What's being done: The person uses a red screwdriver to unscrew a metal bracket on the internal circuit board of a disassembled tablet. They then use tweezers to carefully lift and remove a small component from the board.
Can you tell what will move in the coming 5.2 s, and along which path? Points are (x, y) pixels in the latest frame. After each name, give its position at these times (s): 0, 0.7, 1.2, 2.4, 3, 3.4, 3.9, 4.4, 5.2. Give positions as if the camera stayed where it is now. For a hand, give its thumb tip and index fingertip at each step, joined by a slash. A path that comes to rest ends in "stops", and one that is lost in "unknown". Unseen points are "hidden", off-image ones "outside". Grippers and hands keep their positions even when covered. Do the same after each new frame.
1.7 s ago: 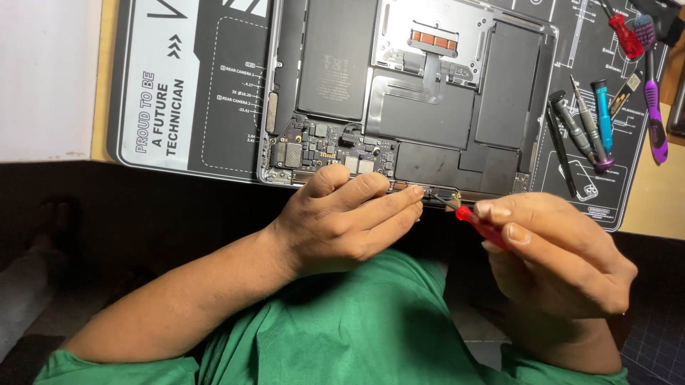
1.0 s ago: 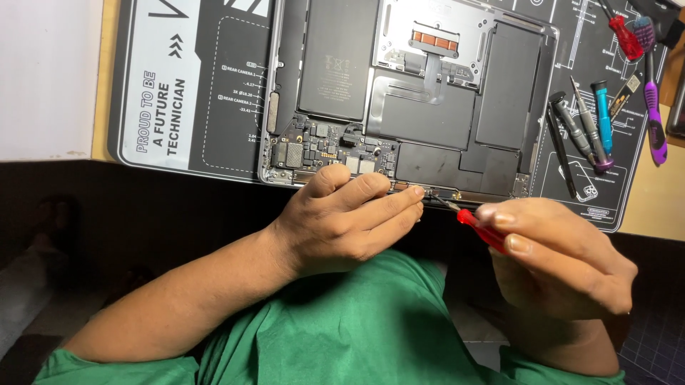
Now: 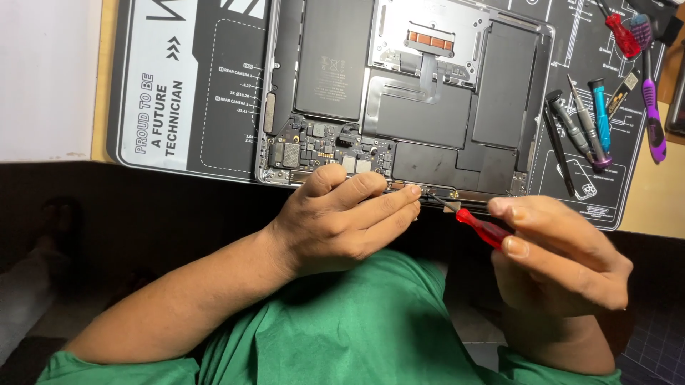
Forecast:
red-handled screwdriver: (476, 224) (477, 223) (475, 221) (517, 193) (471, 170) stops
left hand: (415, 200)/(409, 210) (415, 200)/(410, 210) (413, 198)/(409, 211) (398, 187)/(392, 183) (394, 175)/(385, 179) (389, 173)/(387, 178) (392, 173)/(387, 181) (395, 181)/(390, 175) (389, 171)/(386, 179)
right hand: (500, 251)/(509, 250) (493, 272)/(514, 247) (496, 243)/(517, 242) (510, 197)/(609, 169) (466, 174)/(540, 136) (460, 177)/(533, 144) stops

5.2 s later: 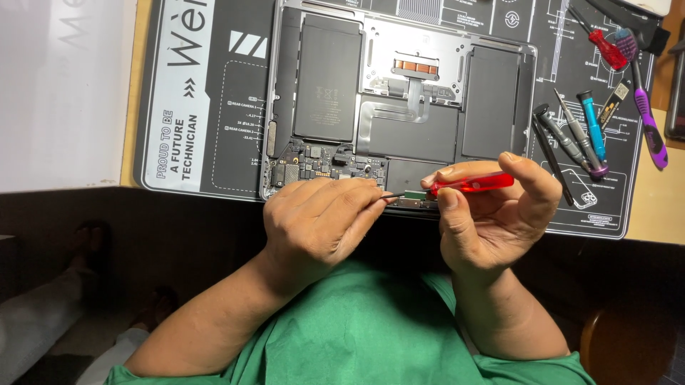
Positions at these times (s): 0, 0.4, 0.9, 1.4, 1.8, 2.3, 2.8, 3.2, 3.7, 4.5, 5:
red-handled screwdriver: (454, 187) (453, 190) (454, 189) (467, 195) (447, 214) (435, 212) (434, 211) (428, 226) (408, 234) (417, 228) (414, 225)
left hand: (378, 187)/(377, 195) (384, 189)/(383, 194) (385, 190)/(381, 194) (392, 207)/(375, 199) (358, 208)/(358, 199) (353, 208)/(358, 204) (353, 209)/(359, 205) (349, 210)/(352, 202) (350, 207)/(358, 204) stops
right hand: (449, 189)/(508, 160) (445, 195)/(506, 166) (449, 192)/(509, 165) (461, 197)/(532, 169) (436, 215)/(489, 206) (430, 211)/(477, 203) (428, 212)/(475, 204) (415, 241)/(461, 233) (414, 254)/(437, 256) (419, 250)/(435, 241) (443, 267)/(440, 237)

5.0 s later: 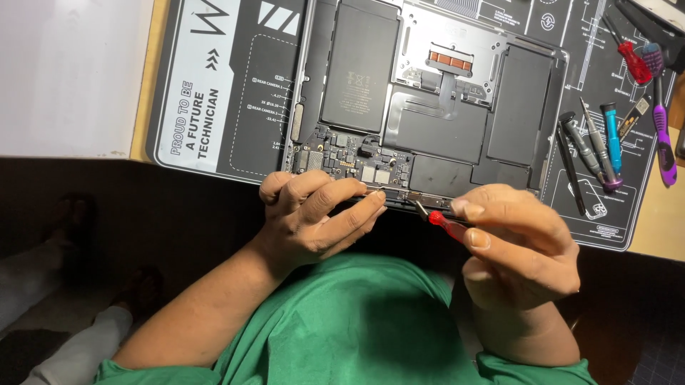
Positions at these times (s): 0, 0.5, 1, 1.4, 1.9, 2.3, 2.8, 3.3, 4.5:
red-handled screwdriver: (446, 225) (448, 223) (446, 225) (444, 224) (444, 223) (444, 222) (502, 249) (593, 171) (593, 105)
left hand: (374, 203)/(383, 198) (374, 203)/(382, 198) (377, 201)/(383, 198) (375, 200)/(382, 197) (376, 201)/(382, 198) (378, 200)/(382, 197) (377, 202)/(383, 199) (384, 212)/(400, 199) (302, 143)/(324, 141)
right hand: (476, 270)/(473, 239) (462, 244)/(483, 240) (449, 251)/(469, 244) (448, 261)/(474, 239) (466, 252)/(481, 238) (454, 238)/(476, 238) (527, 274)/(587, 293) (584, 162)/(599, 150) (590, 110)/(595, 85)

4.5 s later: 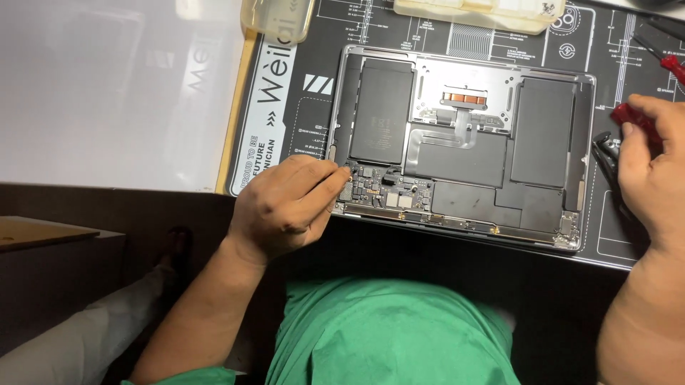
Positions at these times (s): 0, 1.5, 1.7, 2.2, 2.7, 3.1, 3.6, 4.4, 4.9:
red-handled screwdriver: (636, 122) (636, 125) (636, 125) (639, 126) (625, 108) (630, 112) (652, 123) stops
left hand: (330, 175)/(347, 173) (333, 176)/(349, 171) (336, 177)/(357, 159) (350, 187)/(361, 171) (300, 150)/(296, 107) (337, 185)/(340, 116) (347, 193)/(353, 127) (328, 167)/(322, 104) (332, 172)/(326, 107)
right hand: (635, 127)/(635, 102) (629, 128)/(631, 102) (630, 128)/(632, 102) (629, 126)/(637, 98) (640, 131)/(625, 107) (645, 114)/(643, 102) outside (631, 207)/(624, 191) (593, 230)/(570, 221)

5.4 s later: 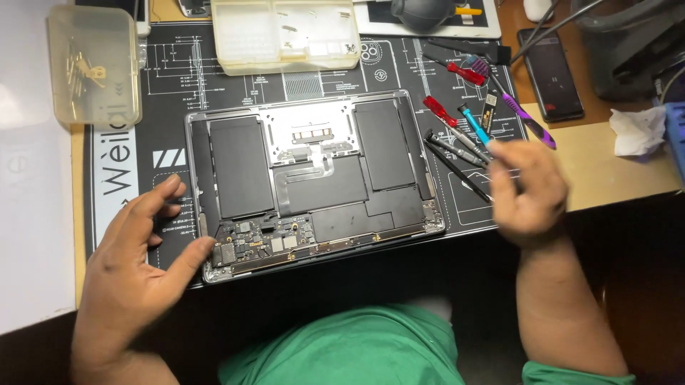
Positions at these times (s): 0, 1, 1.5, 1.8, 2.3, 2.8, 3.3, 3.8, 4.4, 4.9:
black tweezers: (458, 173) (446, 139) (409, 156) (412, 134) (417, 134) (420, 126) (473, 121) (434, 33) (378, 15) (369, 26)
opened laptop with exposed internals: (314, 184) (314, 184) (311, 171) (314, 146) stops
left hand: (205, 247)/(176, 182) (247, 275)/(201, 180) (264, 267)/(191, 172) (262, 236)/(198, 143) (265, 243)/(193, 145) (265, 241)/(195, 143) (258, 235)/(169, 140) (206, 193)/(166, 140) (200, 195)/(167, 144) (209, 196)/(174, 147)
right hand: (500, 164)/(494, 148) (481, 137)/(481, 133) (423, 164)/(427, 152) (421, 143)/(424, 134) (423, 142)/(424, 129) (435, 136)/(446, 106) (470, 147)/(474, 110) (417, 50)/(418, 16) (373, 23)/(367, 12) (366, 34)/(361, 19)

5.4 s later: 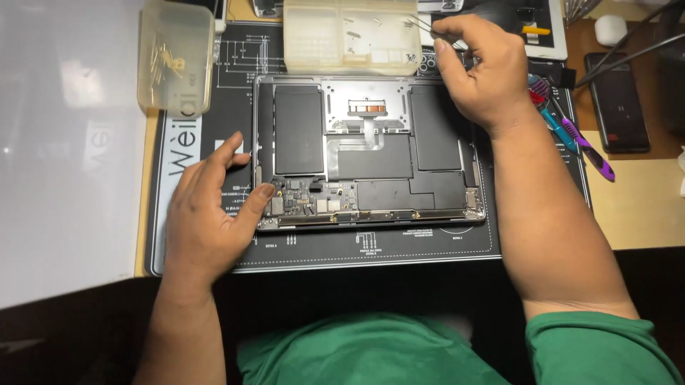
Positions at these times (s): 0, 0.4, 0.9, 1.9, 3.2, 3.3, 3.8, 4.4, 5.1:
black tweezers: (443, 37) (424, 47) (395, 57) (402, 59) (412, 44) (449, 43) (391, 229) (373, 216) (369, 218)
left hand: (268, 188)/(238, 136) (269, 188)/(236, 134) (266, 192)/(232, 135) (243, 181)/(231, 136) (281, 213)/(280, 204) (288, 220)/(286, 216) (304, 228)/(301, 214) stops
right hand: (442, 42)/(437, 29) (423, 54)/(417, 43) (391, 65)/(387, 52) (400, 63)/(394, 50) (416, 49)/(410, 39) (446, 40)/(441, 31) (371, 223)/(373, 215) (348, 212)/(348, 205) (344, 213)/(343, 209)

